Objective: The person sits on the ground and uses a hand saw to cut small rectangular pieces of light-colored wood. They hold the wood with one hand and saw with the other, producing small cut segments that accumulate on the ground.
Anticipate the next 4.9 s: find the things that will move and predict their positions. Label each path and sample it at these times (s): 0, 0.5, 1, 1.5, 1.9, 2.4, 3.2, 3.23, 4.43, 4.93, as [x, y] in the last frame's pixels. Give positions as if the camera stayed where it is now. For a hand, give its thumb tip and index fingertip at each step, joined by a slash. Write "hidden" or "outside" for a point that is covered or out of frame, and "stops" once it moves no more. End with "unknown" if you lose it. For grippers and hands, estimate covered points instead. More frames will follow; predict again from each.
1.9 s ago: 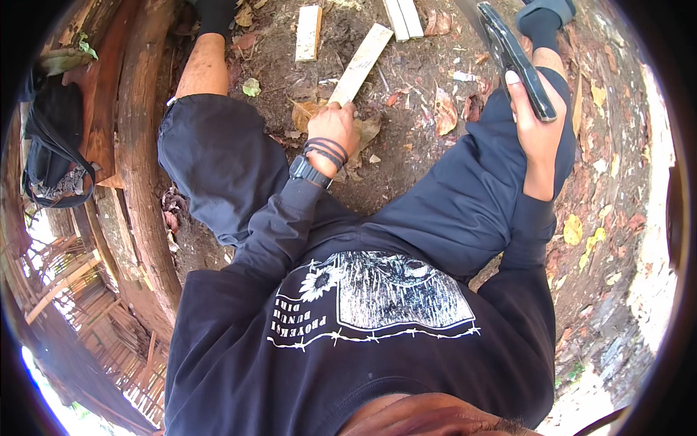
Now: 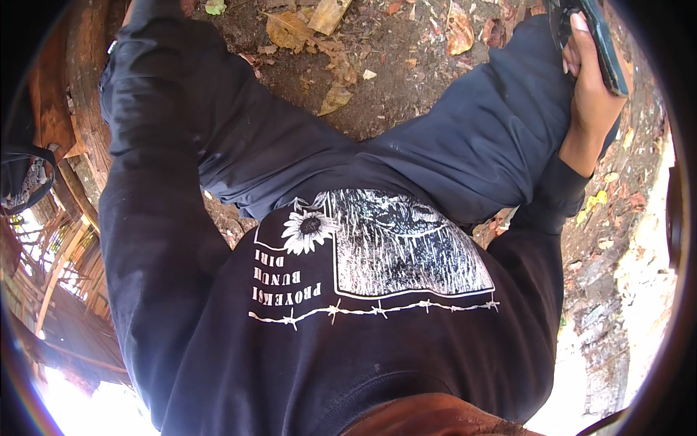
long light wood plank: [330, 13] [330, 13] [330, 13] [330, 13] [330, 13] outside outside outside outside outside
right hand: [575, 19]/[569, 21] [568, 18]/[563, 22] [575, 13]/[569, 8] [589, 20]/[584, 12] [585, 25]/[583, 21] [577, 5]/[572, 1] outside outside [559, 1]/outside [567, 4]/[567, 9]

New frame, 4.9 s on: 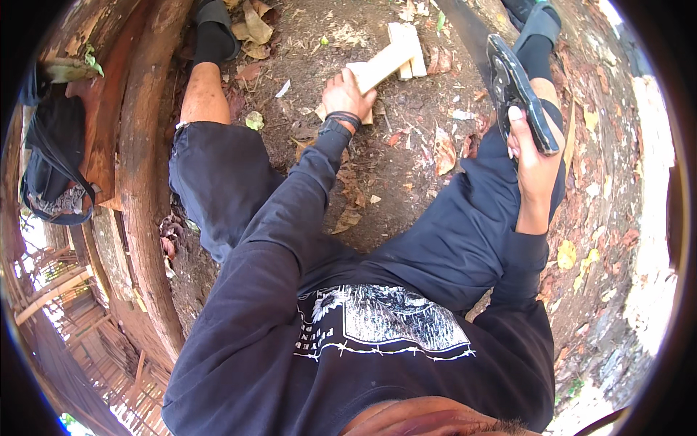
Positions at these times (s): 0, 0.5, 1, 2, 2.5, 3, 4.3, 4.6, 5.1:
hand saw with black handle: [501, 60] [494, 60] [490, 57] [490, 65] [444, 81] [421, 94] [429, 143] [390, 73] [388, 75]
long light wood plank: [367, 77] [309, 59] [310, 61] [347, 49] [360, 48] [351, 45] [356, 46] stops
short light wood block: [363, 96] [313, 85] [320, 93] [308, 76] [302, 68] stops
left hand: [371, 92]/[346, 77] [318, 70]/[290, 65] [325, 70]/[295, 72] [356, 59]/[336, 43] [364, 56]/[354, 41] [362, 52]/[345, 46] stops
right hand: [511, 110]/[512, 114] [504, 110]/[505, 114] [503, 112]/[503, 114] [506, 122]/[506, 125] [472, 146]/[474, 150] [437, 165]/[437, 162] [443, 208]/[445, 215] [407, 127]/[409, 134] [404, 129]/[408, 137]

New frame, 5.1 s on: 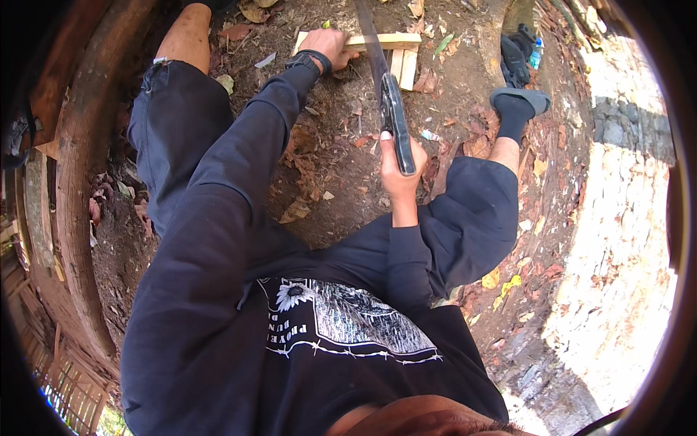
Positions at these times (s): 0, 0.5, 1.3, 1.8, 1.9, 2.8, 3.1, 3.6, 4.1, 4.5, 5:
hand saw with black handle: [386, 82] [383, 86] [395, 163] [398, 164] [392, 143] [388, 117] [396, 125] [395, 141] [401, 168] [395, 142] [394, 141]
right hand: [384, 136]/[385, 145] [379, 143]/[379, 145] [395, 225]/[396, 220] [395, 227]/[398, 227] [392, 208]/[395, 213] [389, 178]/[389, 180] [394, 189]/[396, 190] [396, 207]/[397, 203] [404, 236]/[405, 230] [397, 202]/[398, 204] [396, 201]/[397, 205]

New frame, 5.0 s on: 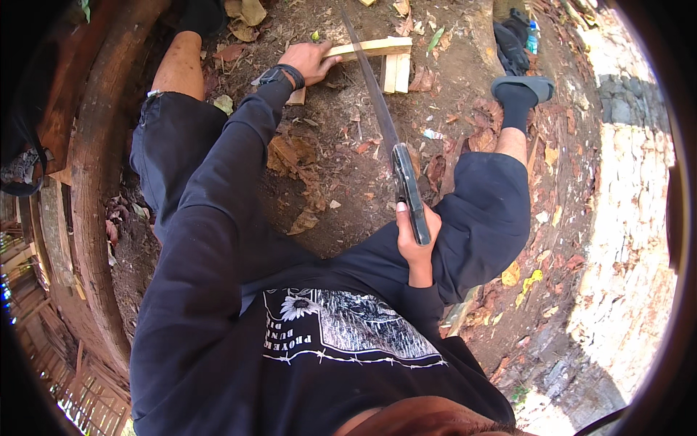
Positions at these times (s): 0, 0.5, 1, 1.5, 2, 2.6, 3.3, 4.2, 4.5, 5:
hand saw with black handle: [393, 144] [398, 170] [398, 169] [382, 109] [376, 119] [362, 100] [374, 95] [377, 139] [368, 84] [372, 133]
left hand: [337, 56]/[331, 44] [340, 57]/[331, 45] [342, 57]/[330, 46] [344, 53]/[333, 49] [330, 47]/[323, 45] [334, 36]/[326, 46] [341, 43]/[333, 49] stops
right hand: [400, 204]/[402, 208] [404, 234]/[406, 234] [403, 232]/[403, 226] [382, 169]/[385, 175] [379, 179]/[382, 181] [362, 155]/[365, 161] [378, 149]/[375, 146] [377, 201]/[378, 202] [367, 132]/[367, 141] [371, 193]/[372, 196]

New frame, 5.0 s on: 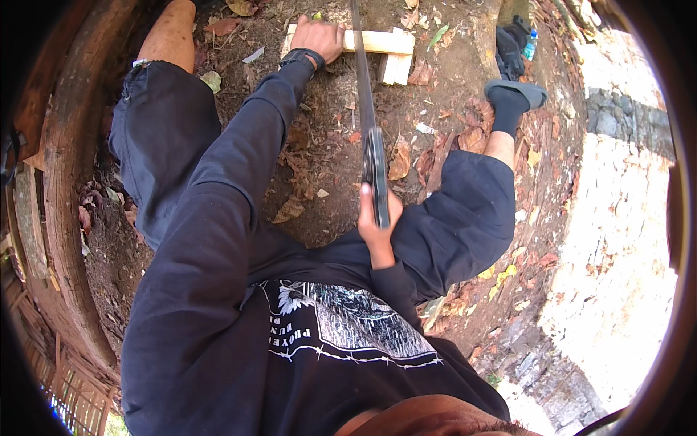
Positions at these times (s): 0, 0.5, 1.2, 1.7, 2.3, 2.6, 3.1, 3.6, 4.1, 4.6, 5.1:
hand saw with black handle: [370, 124] [375, 161] [374, 129] [379, 159] [377, 160] [373, 76] [373, 77] [377, 115] [382, 158] [374, 155] [369, 131]
right hand: [364, 186]/[364, 188] [368, 225]/[367, 228] [370, 189]/[372, 197] [374, 224]/[374, 223] [373, 227]/[374, 221] [371, 127]/[368, 131] [366, 129]/[366, 140] [377, 178]/[378, 185] [381, 219]/[382, 221] [368, 214]/[370, 212] [363, 194]/[366, 198]

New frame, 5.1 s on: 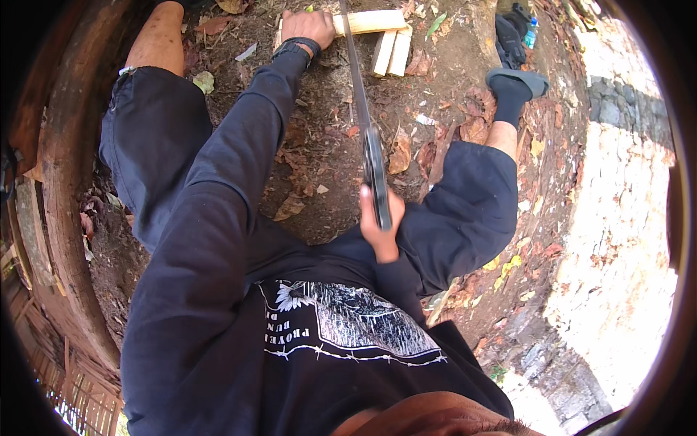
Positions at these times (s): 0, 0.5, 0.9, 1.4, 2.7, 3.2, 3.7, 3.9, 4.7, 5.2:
hand saw with black handle: [367, 124] [369, 80] [369, 98] [380, 154] [372, 120] [391, 117] [386, 116] [389, 111] [380, 116] [382, 96]
left hand: [329, 11]/[316, 22] [333, 13]/[322, 24] [338, 16]/[324, 25] [331, 13]/[318, 23] [331, 14]/[319, 25] [327, 9]/[314, 20] [334, 38]/[330, 13] [332, 36]/[328, 13] [322, 17]/[313, 27] [327, 6]/[307, 25]
right hand: [363, 189]/[366, 193] [365, 133]/[367, 138] [367, 162]/[368, 166] [379, 212]/[381, 213] [368, 183]/[371, 189] [399, 178]/[398, 179] [390, 181]/[388, 185] [393, 178]/[392, 184] [383, 184]/[385, 191] [384, 171]/[383, 174]

